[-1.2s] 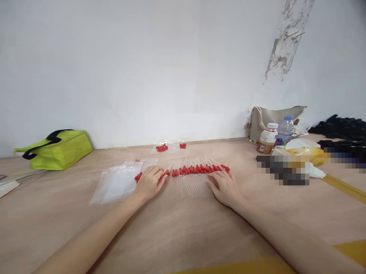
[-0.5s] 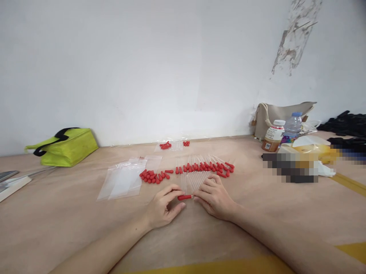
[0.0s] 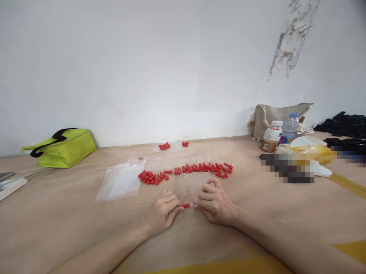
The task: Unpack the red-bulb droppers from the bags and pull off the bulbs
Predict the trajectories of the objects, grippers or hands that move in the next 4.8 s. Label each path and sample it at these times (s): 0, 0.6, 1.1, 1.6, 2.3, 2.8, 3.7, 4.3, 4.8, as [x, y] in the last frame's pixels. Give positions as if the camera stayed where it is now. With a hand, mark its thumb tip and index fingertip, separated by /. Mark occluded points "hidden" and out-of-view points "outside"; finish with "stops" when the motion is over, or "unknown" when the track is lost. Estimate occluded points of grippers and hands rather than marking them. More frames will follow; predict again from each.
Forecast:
red rubber bulb: [185, 205] [186, 208] [186, 209] [162, 201] [151, 164] [152, 168] hidden hidden hidden
clear glass dropper tube: [194, 205] [195, 207] [195, 208] [199, 197] [187, 179] [182, 188] hidden hidden hidden
red rubber bulb: [176, 171] [176, 171] [176, 171] [176, 171] [176, 171] [176, 171] [176, 172] [172, 181] [174, 198]
clear glass dropper tube: hidden hidden hidden hidden hidden hidden hidden [181, 179] [185, 198]
left hand: [181, 207]/[184, 209] [181, 210]/[185, 212] [181, 211]/[184, 214] [157, 204]/[162, 203] [151, 166]/[150, 160] [157, 170]/[155, 170] [174, 167]/[172, 169] [169, 177]/[169, 179] [172, 201]/[173, 200]
right hand: [195, 203]/[198, 205] [198, 205]/[201, 207] [200, 205]/[201, 207] [206, 197]/[204, 197] [191, 178]/[189, 179] [183, 204]/[185, 188] [183, 196]/[184, 180] [207, 183]/[206, 170] [190, 199]/[186, 195]

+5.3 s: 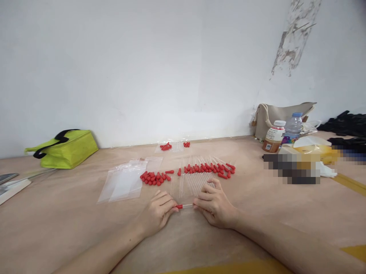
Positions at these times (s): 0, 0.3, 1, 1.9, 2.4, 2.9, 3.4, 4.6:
red rubber bulb: [178, 206] [167, 201] [151, 159] [153, 166] hidden hidden hidden hidden
clear glass dropper tube: [190, 205] [196, 196] [185, 179] [186, 187] hidden hidden hidden hidden
red rubber bulb: [180, 172] [180, 172] [180, 172] [180, 172] [178, 172] [171, 173] [173, 199] [169, 197]
clear glass dropper tube: hidden hidden hidden hidden hidden [179, 166] [185, 198] [193, 192]
left hand: [178, 208]/[179, 210] [163, 203]/[168, 201] [153, 160]/[150, 157] [158, 167]/[155, 170] [179, 169]/[174, 171] [171, 173]/[170, 176] [178, 201]/[176, 198] [167, 201]/[174, 195]
right hand: [196, 204]/[197, 207] [205, 196]/[202, 197] [187, 178]/[189, 182] [185, 180]/[190, 178] [215, 178]/[213, 177] [214, 180]/[210, 173] [187, 198]/[184, 195] [199, 192]/[197, 192]

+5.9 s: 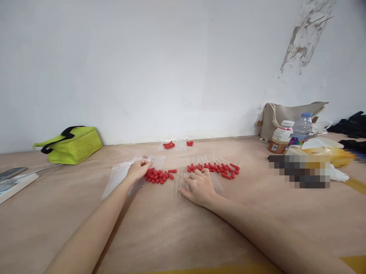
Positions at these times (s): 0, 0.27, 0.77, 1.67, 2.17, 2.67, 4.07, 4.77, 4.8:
red rubber bulb: hidden hidden hidden [180, 162] [174, 195] [177, 204] [145, 165] [147, 164] [149, 164]
clear glass dropper tube: hidden hidden hidden [188, 157] [187, 194] [187, 203] [182, 182] [180, 184] [181, 185]
left hand: [151, 163]/[150, 167] [149, 161]/[150, 165] [176, 166]/[173, 167] [183, 164]/[182, 165] [176, 197]/[176, 196] [178, 206]/[178, 207] [152, 168]/[151, 168] [154, 162]/[152, 163] [155, 162]/[153, 164]
right hand: [180, 189]/[188, 186] [180, 190]/[189, 186] [209, 182]/[207, 181] [214, 184]/[211, 181] [190, 197]/[186, 189] [193, 200]/[194, 203] [185, 183]/[188, 188] [178, 190]/[185, 183] [180, 187]/[186, 182]

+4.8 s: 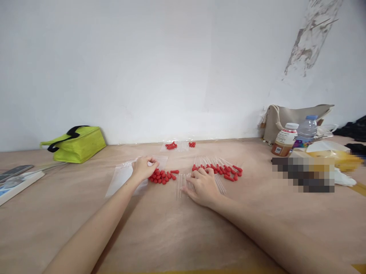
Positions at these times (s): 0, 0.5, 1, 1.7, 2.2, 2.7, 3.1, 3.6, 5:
red rubber bulb: hidden hidden [191, 166] [180, 196] [181, 205] [153, 161] [154, 161] [155, 164] hidden
clear glass dropper tube: hidden hidden hidden [192, 196] [192, 204] [197, 176] [185, 179] [181, 186] hidden
red rubber bulb: hidden hidden hidden [195, 171] [195, 171] [195, 171] hidden hidden [181, 163]
left hand: [158, 163]/[156, 164] [190, 163]/[190, 164] [190, 160]/[188, 161] [180, 199]/[183, 194] [177, 203]/[178, 206] [154, 164]/[156, 159] [162, 162]/[159, 161] [162, 163]/[159, 169] [178, 167]/[178, 169]
right hand: [183, 188]/[189, 183] [219, 182]/[218, 183] [220, 184]/[217, 184] [196, 196]/[193, 195] [203, 199]/[202, 202] [201, 179]/[196, 179] [185, 182]/[188, 186] [176, 195]/[185, 189] [224, 183]/[221, 180]

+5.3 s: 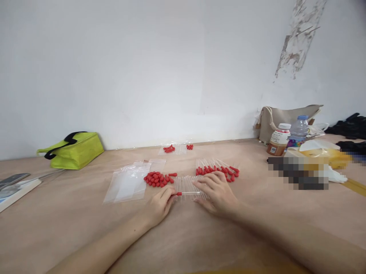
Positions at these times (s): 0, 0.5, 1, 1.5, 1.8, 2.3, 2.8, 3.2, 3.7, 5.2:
red rubber bulb: [177, 194] [181, 202] [167, 179] [160, 165] [160, 172] [159, 169] hidden hidden hidden hidden
clear glass dropper tube: [192, 193] [189, 202] [202, 179] [195, 183] [193, 186] [193, 188] hidden hidden hidden hidden
red rubber bulb: hidden hidden hidden hidden hidden hidden [195, 171] [199, 168] [180, 194] [145, 168]
clear glass dropper tube: hidden hidden hidden hidden hidden hidden hidden hidden [192, 189] [201, 177]
left hand: [174, 197]/[178, 196] [181, 205]/[183, 204] [162, 184]/[168, 179] [163, 166]/[161, 165] [167, 173]/[165, 176] [166, 168]/[164, 171] [197, 173]/[194, 173] [202, 167]/[196, 171] [174, 198]/[177, 197] [145, 171]/[148, 168]
right hand: [197, 198]/[194, 185] [194, 201]/[194, 203] [207, 181]/[202, 180] [197, 183]/[197, 186] [195, 188]/[194, 188] [190, 198]/[194, 189] [214, 180]/[213, 183] [221, 182]/[219, 186] [200, 199]/[196, 181] [206, 179]/[201, 179]

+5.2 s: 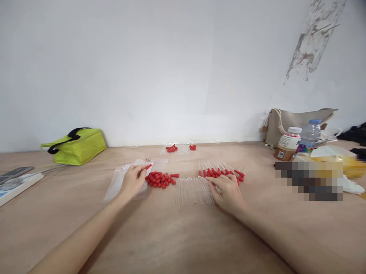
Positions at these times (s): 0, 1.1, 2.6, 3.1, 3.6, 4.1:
red rubber bulb: [147, 167] [161, 170] hidden hidden hidden hidden
clear glass dropper tube: [205, 180] [200, 188] hidden hidden hidden hidden
red rubber bulb: hidden [201, 174] [180, 206] [184, 213] [157, 173] [145, 166]
clear glass dropper tube: hidden [200, 165] [192, 205] [194, 213] [209, 182] [207, 187]
left hand: [146, 170]/[150, 167] [168, 169]/[167, 170] [181, 209]/[186, 202] [182, 214]/[185, 215] [158, 180]/[163, 175] [153, 165]/[150, 164]
right hand: [210, 182]/[204, 181] [199, 190]/[201, 186] [197, 206]/[193, 203] [201, 211]/[200, 213] [215, 186]/[209, 186] [209, 186]/[208, 188]

